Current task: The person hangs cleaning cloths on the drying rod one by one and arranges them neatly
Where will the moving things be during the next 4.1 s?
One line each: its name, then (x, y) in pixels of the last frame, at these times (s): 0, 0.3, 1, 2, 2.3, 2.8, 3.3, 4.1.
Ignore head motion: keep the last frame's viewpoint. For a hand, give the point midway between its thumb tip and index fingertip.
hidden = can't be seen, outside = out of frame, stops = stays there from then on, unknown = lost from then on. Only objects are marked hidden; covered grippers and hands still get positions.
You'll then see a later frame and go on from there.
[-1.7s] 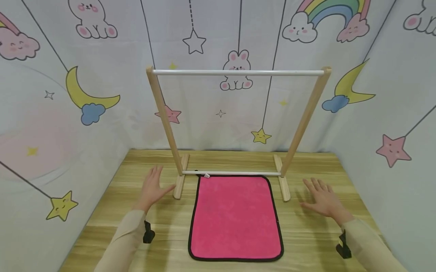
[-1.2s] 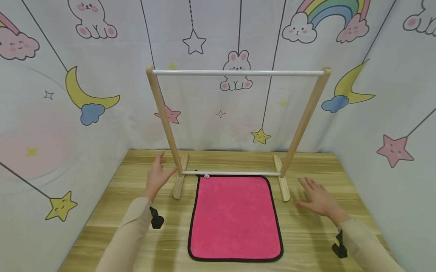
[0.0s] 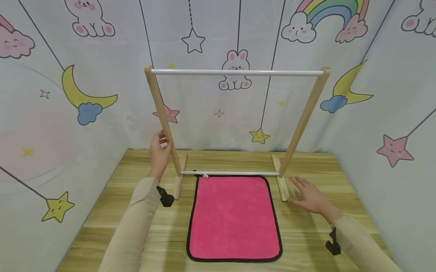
right hand: (284, 188) (278, 187) (256, 188) (246, 187) (243, 191) (238, 200) (237, 202) (236, 204)

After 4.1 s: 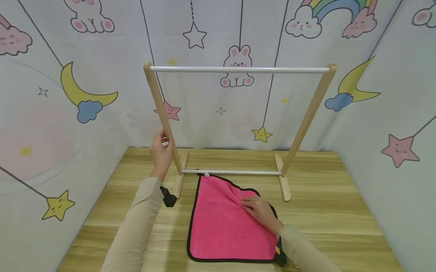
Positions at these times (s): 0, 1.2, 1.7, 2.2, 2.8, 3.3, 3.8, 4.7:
pink cleaning cloth with black trim: (234, 218) (232, 211) (231, 200) (237, 182) (240, 153) (244, 127) (251, 98) (262, 98)
right hand: (237, 203) (235, 190) (236, 180) (240, 167) (243, 137) (247, 103) (255, 67) (265, 61)

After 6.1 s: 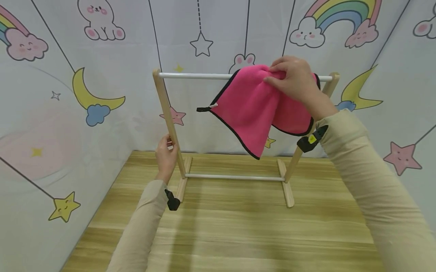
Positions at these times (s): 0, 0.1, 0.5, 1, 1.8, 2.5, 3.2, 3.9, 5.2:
pink cleaning cloth with black trim: (262, 104) (261, 105) (258, 105) (259, 101) (260, 102) (262, 90) (259, 103) (258, 103) (250, 102)
left hand: (172, 139) (172, 139) (172, 138) (172, 138) (172, 139) (172, 139) (172, 139) (215, 129) (197, 93)
right hand: (262, 76) (261, 76) (259, 76) (261, 65) (257, 75) (263, 53) (255, 78) (255, 78) (265, 66)

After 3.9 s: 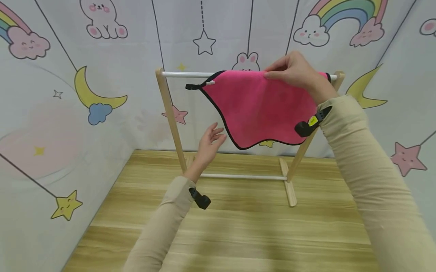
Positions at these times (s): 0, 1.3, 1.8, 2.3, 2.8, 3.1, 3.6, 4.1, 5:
pink cleaning cloth with black trim: (262, 102) (254, 101) (259, 104) (259, 104) (258, 107) (252, 98) (250, 100) (246, 95) (249, 99)
left hand: (217, 129) (200, 91) (207, 109) (215, 115) (210, 96) (202, 70) (192, 73) (186, 66) (193, 98)
right hand: (259, 76) (269, 65) (266, 74) (266, 75) (267, 71) (266, 66) (275, 76) (278, 61) (292, 77)

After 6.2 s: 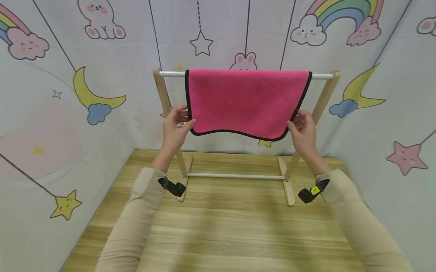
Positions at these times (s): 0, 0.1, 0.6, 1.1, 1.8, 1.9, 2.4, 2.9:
left hand: (189, 113) (189, 112) (190, 90) (190, 94) (189, 108) (189, 108) (192, 112) (190, 113)
right hand: (286, 118) (288, 117) (307, 89) (301, 97) (294, 113) (294, 115) (295, 110) (292, 115)

